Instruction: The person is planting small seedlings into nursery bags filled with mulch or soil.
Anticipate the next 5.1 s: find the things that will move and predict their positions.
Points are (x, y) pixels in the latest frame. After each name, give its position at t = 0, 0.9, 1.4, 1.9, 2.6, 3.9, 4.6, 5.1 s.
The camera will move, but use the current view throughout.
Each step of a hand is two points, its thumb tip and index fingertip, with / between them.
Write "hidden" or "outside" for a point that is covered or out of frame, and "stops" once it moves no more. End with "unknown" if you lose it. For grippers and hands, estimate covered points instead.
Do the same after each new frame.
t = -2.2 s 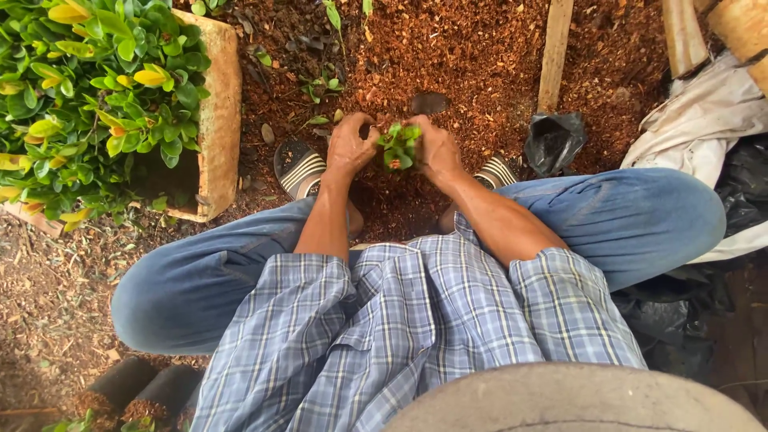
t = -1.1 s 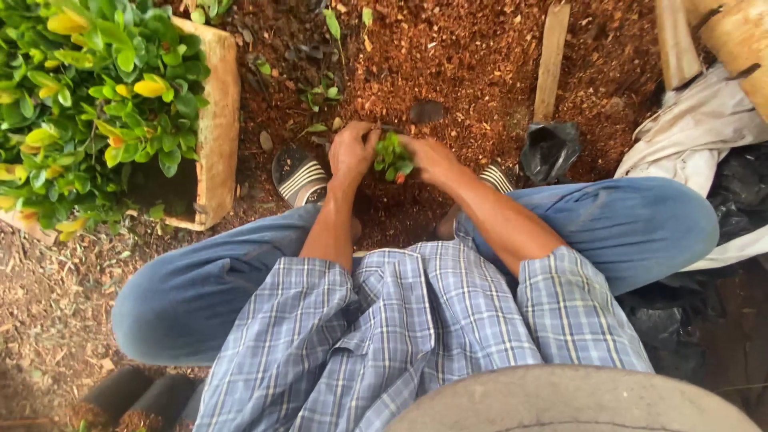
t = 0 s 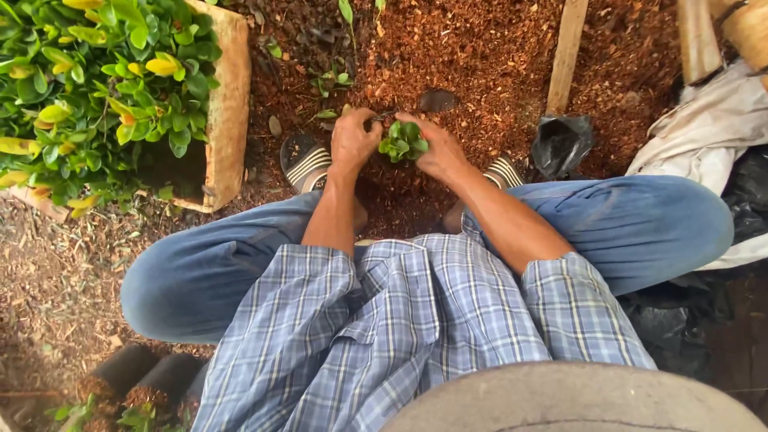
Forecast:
green seedling in black nursery bag: (400, 142) (397, 141) (402, 153) (387, 153) (395, 154) (391, 138) (398, 143) (392, 136)
left hand: (377, 123)/(372, 115) (378, 121)/(375, 113) (399, 144)/(408, 116) (396, 167)/(398, 142) (375, 139)/(377, 122) (392, 150)/(383, 121) (400, 152)/(387, 111) (398, 147)/(385, 120)
right hand: (410, 148)/(386, 116) (421, 147)/(401, 124) (407, 115)/(376, 90) (406, 137)/(391, 96) (429, 120)/(420, 109) (426, 137)/(419, 104) (439, 170)/(429, 119) (420, 142)/(425, 109)

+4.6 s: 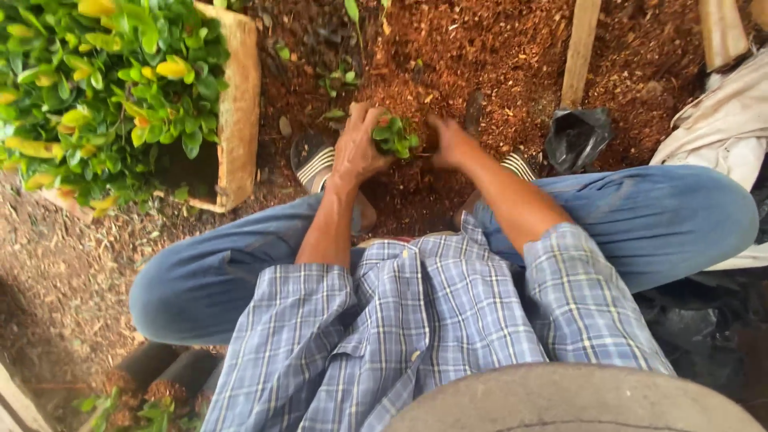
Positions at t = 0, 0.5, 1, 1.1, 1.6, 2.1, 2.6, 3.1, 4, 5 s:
left hand: (400, 146)/(386, 105) (398, 142)/(384, 115) (386, 148)/(378, 117) (386, 143)/(374, 112) (395, 152)/(390, 108) (389, 147)/(387, 120) (375, 139)/(381, 117) (383, 152)/(390, 131) (388, 156)/(392, 124) (382, 153)/(389, 130)
right hand: (440, 163)/(429, 113) (419, 136)/(424, 102) (409, 140)/(400, 94) (409, 148)/(397, 104) (430, 177)/(422, 122) (414, 143)/(403, 110) (423, 151)/(398, 110) (396, 116)/(388, 108) (397, 134)/(399, 131) (407, 88)/(405, 75)

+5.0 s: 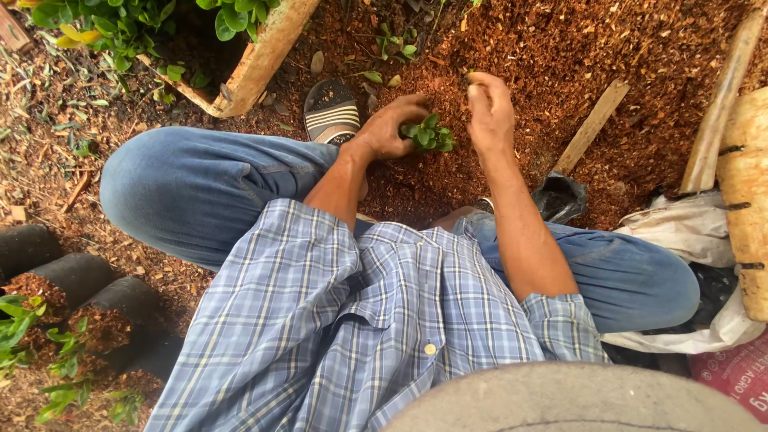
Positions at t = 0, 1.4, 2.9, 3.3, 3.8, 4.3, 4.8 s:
green seedling in black nursery bag: (426, 132) (415, 145) (471, 67) (498, 79) (439, 123) (438, 144) (437, 143)
left hand: (412, 142)/(426, 122) (411, 114)/(404, 105) (419, 37)/(437, 31) (433, 81)/(434, 67) (434, 110)/(428, 93) (419, 136)/(409, 129) (430, 123)/(407, 124)
right hand: (473, 90)/(473, 76) (444, 149)/(442, 122) (515, 63)/(483, 49) (546, 83)/(492, 71) (457, 118)/(458, 101) (456, 124)/(457, 109) (446, 158)/(452, 114)

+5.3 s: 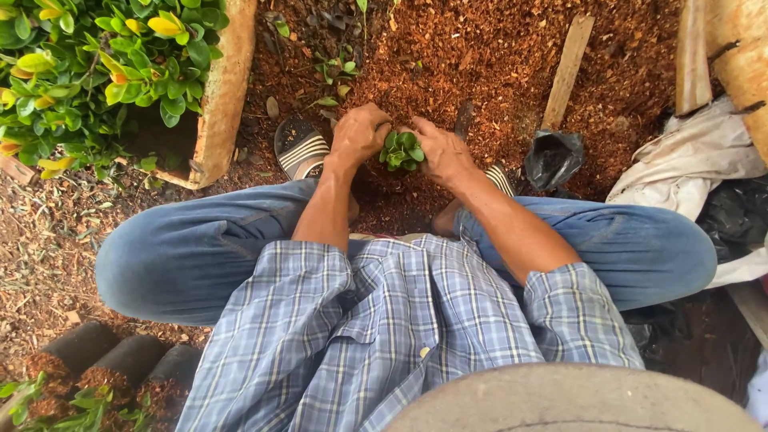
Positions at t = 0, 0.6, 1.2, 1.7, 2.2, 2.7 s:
green seedling in black nursery bag: (401, 149) (405, 149) (392, 148) (391, 148) (428, 166) hidden
left hand: (387, 126)/(388, 120) (381, 133)/(392, 112) (371, 153)/(393, 133) (366, 134)/(376, 119) (413, 162)/(400, 140) (188, 93)/(162, 27)
right hand: (422, 157)/(399, 129) (435, 113)/(415, 91) (412, 130)/(388, 103) (414, 145)/(378, 97) (429, 148)/(424, 153) (391, 111)/(395, 95)

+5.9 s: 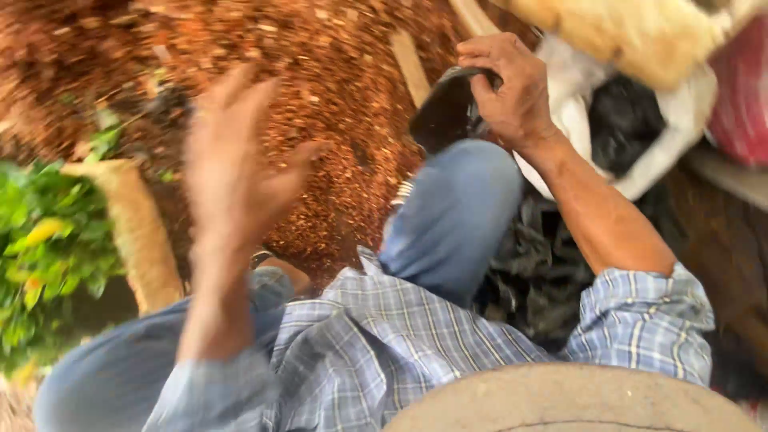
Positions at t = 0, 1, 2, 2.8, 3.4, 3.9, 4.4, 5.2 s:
black plastic nursery bag: (454, 106) (355, 238) (361, 197) (362, 193) (356, 193) (352, 194) (350, 188) (285, 200)
left hand: (302, 151)/(261, 90) (341, 222)/(349, 191) (331, 170)/(334, 166) (341, 199)/(340, 172) (343, 177)/(332, 164) (338, 175)/(338, 167) (333, 175)/(336, 170) (241, 208)/(253, 186)
right hand: (478, 73)/(465, 51) (367, 77)/(386, 32) (353, 181)/(364, 152) (376, 165)/(342, 118) (355, 172)/(387, 119) (365, 201)/(359, 195) (370, 173)/(364, 167) (352, 183)/(338, 189)

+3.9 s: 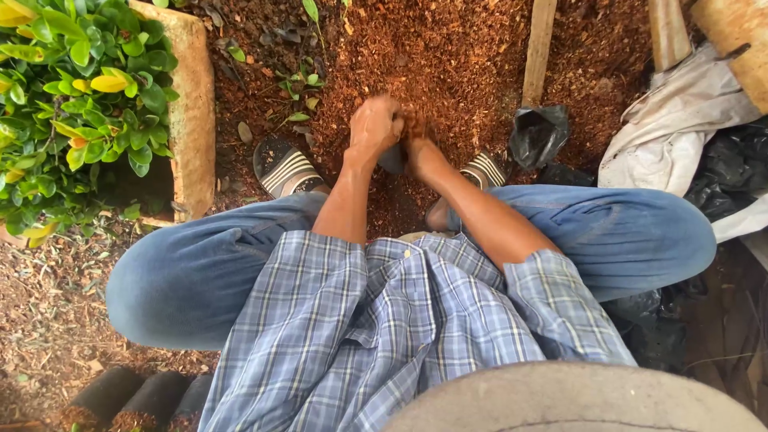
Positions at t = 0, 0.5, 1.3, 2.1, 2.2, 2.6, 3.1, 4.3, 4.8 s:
black plastic nursery bag: (401, 146) (401, 138) (348, 126) (381, 137) (381, 140) (386, 138) (386, 141) (389, 131) (394, 140)
left hand: (395, 121)/(396, 114) (387, 122)/(390, 118) (303, 120)/(319, 101) (375, 106)/(374, 103) (370, 111)/(372, 102) (370, 117)/(372, 111) (365, 141)/(366, 120) (383, 129)/(377, 109) (389, 129)/(376, 105)
right hand: (409, 159)/(404, 151) (428, 127)/(423, 119) (407, 133)/(389, 137) (405, 98)/(423, 76) (388, 112)/(398, 86) (398, 138)/(395, 150) (409, 135)/(405, 120) (402, 129)/(395, 112) (443, 124)/(437, 114)

